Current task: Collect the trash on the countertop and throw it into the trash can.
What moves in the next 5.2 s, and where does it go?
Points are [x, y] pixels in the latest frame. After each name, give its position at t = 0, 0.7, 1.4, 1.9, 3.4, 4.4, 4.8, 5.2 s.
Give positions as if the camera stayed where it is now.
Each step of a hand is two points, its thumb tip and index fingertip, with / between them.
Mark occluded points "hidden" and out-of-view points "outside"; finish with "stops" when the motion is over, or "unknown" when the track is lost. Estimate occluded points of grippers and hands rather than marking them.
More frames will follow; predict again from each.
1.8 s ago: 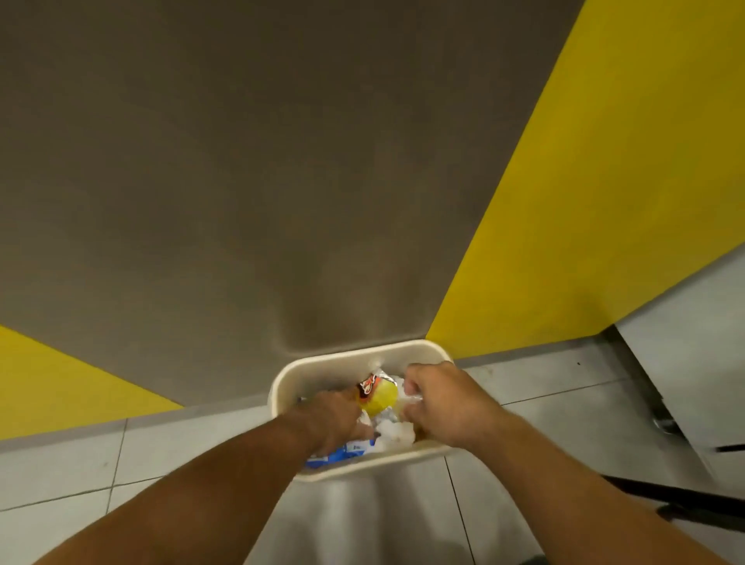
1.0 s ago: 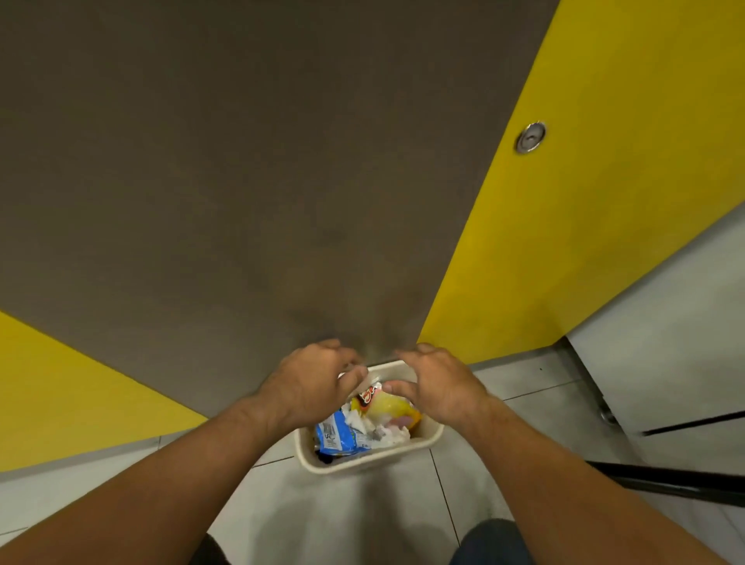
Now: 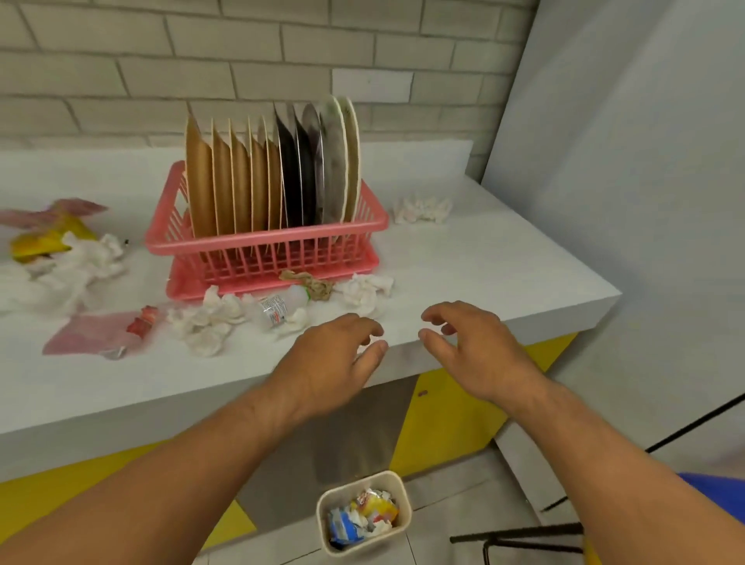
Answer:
crumpled white tissue: [409, 211] [409, 211] [409, 211] [422, 234] [414, 217] [406, 253] [396, 263] [385, 273]
crumpled white tissue: [436, 210] [436, 210] [436, 210] [470, 214] [453, 212] [439, 224] [442, 245] [459, 264]
left hand: [385, 341]/[384, 332] [451, 228]/[443, 218] [435, 206]/[427, 200] [422, 195]/[418, 192] [421, 215]/[427, 214] [433, 238]/[421, 248] [398, 279]/[382, 269] [401, 261]/[388, 267]
right hand: [422, 329]/[419, 314] [470, 238]/[464, 232] [452, 221]/[449, 225] [486, 206]/[474, 213] [441, 210]/[440, 220] [443, 227]/[436, 234] [424, 247]/[441, 261] [440, 265]/[449, 277]

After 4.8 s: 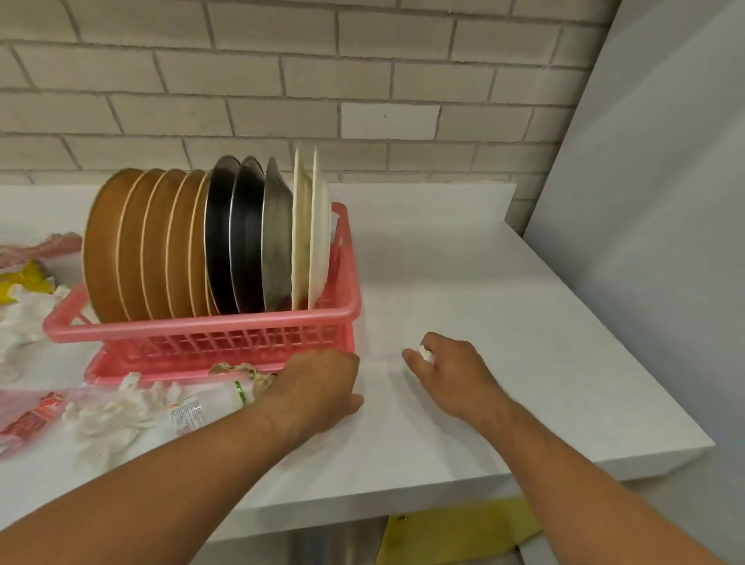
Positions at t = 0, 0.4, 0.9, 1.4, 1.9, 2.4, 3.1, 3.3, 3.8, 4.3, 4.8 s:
crumpled white tissue: [375, 355] [351, 375] [317, 380] [238, 452] hidden hidden hidden hidden outside hidden hidden
crumpled white tissue: [426, 353] [439, 395] [400, 406] outside outside outside outside outside outside stops
left hand: [366, 388]/[350, 367] [367, 368]/[355, 368] [307, 339]/[331, 346] [255, 453]/[270, 460] [237, 545]/outside outside outside outside outside outside outside
right hand: [408, 346]/[429, 368] [421, 381]/[435, 397] [399, 396]/[385, 392] [336, 467]/[325, 520] [321, 559]/[326, 547] outside outside outside outside outside [265, 555]/[273, 546]

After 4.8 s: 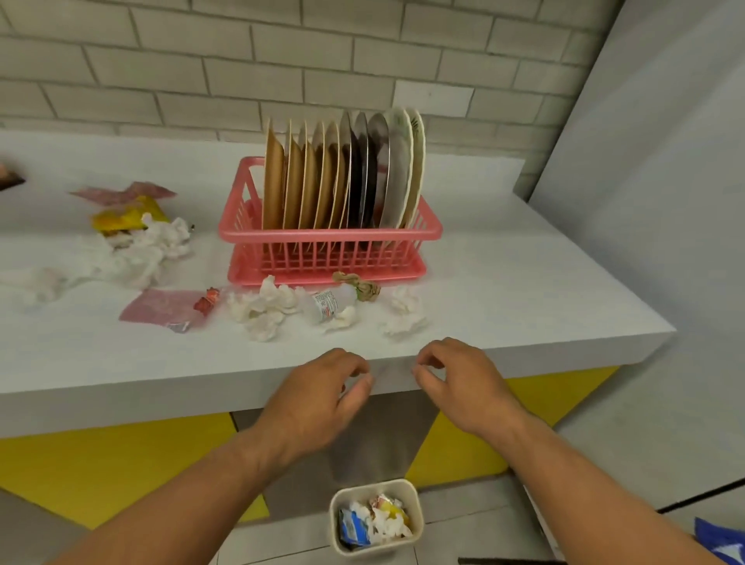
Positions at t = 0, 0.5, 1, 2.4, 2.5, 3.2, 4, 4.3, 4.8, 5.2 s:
crumpled white tissue: [404, 312] [404, 312] [438, 311] [367, 314] [380, 319] [454, 432] [407, 512] [402, 511] [387, 512] [395, 521]
small plastic bottle with green cap and paper scraps: [332, 302] [332, 302] [321, 299] [342, 283] [352, 291] [405, 416] [384, 517] [352, 516] [368, 522] [368, 522]
left hand: [374, 376]/[373, 369] [371, 322]/[369, 318] [384, 285]/[370, 277] [357, 291]/[345, 271] [366, 303]/[356, 275] [416, 428]/[414, 389] [388, 523]/[384, 502] [376, 527]/[377, 508] [373, 524]/[374, 506] [379, 482]/[371, 471]
right hand: [416, 366]/[416, 366] [414, 329]/[399, 308] [436, 312]/[424, 306] [368, 330]/[377, 327] [385, 332]/[389, 330] [433, 416]/[438, 438] [405, 511]/[401, 512] [401, 510]/[399, 510] [381, 522]/[381, 491] [394, 490]/[393, 470]

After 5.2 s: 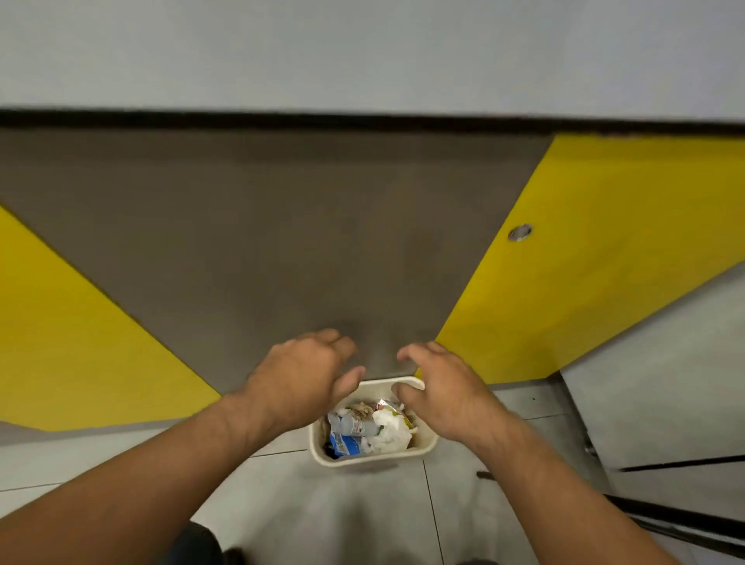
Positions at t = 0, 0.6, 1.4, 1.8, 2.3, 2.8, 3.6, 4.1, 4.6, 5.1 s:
crumpled white tissues: outside outside outside outside outside outside outside outside outside [497, 341]
crumpled white tissue: outside outside outside outside hidden hidden hidden hidden outside [322, 262]

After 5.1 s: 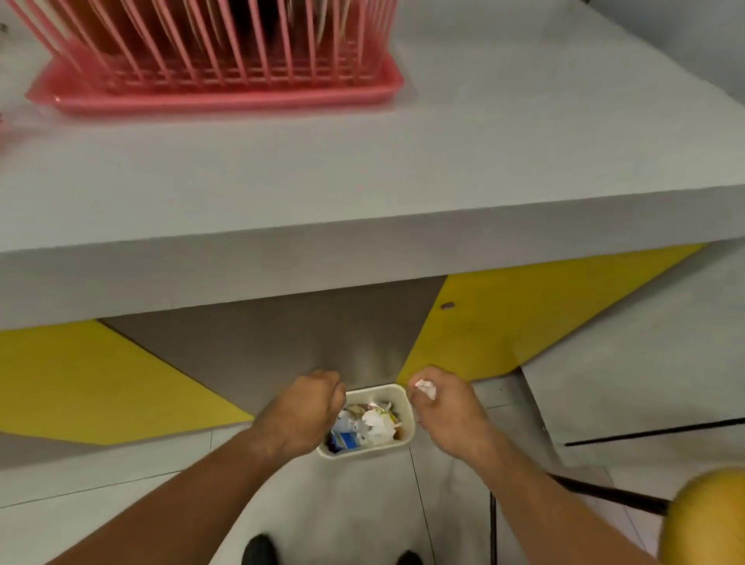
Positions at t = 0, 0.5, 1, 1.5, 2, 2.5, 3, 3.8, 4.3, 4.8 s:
crumpled white tissues: [426, 388] [405, 433] [365, 417] [372, 432] [372, 432] hidden hidden hidden hidden hidden
crumpled white tissue: [313, 355] [336, 403] [349, 429] hidden hidden hidden hidden hidden hidden hidden
pink plastic wrapper: outside outside outside outside outside outside outside [16, 148] hidden hidden
left hand: [341, 381]/[334, 399] [361, 428]/[362, 422] [345, 418]/[346, 406] [352, 401]/[345, 379] [120, 274]/[156, 246] outside outside outside outside outside
right hand: [415, 390]/[406, 394] [399, 431]/[397, 430] [363, 435]/[363, 400] [374, 388]/[371, 361] [258, 249]/[263, 221] outside outside outside outside outside

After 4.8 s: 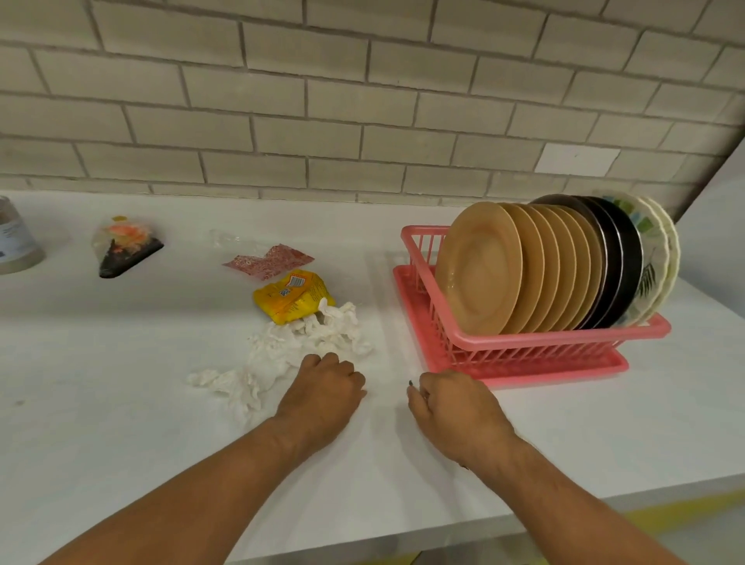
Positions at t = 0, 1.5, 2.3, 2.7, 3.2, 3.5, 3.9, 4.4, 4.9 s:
pink plastic wrapper: hidden [421, 416] [436, 397] [461, 433] [484, 444] [503, 460] [568, 560] outside outside
bunch of white tissues: [332, 359] [339, 347] [323, 332] [384, 380] [363, 381] [393, 421] [447, 502] outside outside
left hand: [354, 398]/[347, 395] [340, 346]/[328, 343] [329, 323]/[326, 319] [391, 378]/[376, 365] [371, 390]/[373, 380] [398, 428]/[421, 430] [493, 494]/[468, 527] outside outside
right hand: [408, 384]/[432, 410] [400, 351]/[389, 339] [395, 345]/[415, 340] [447, 375]/[425, 364] [485, 396]/[475, 398] [477, 403]/[469, 383] [547, 477]/[555, 492] outside outside

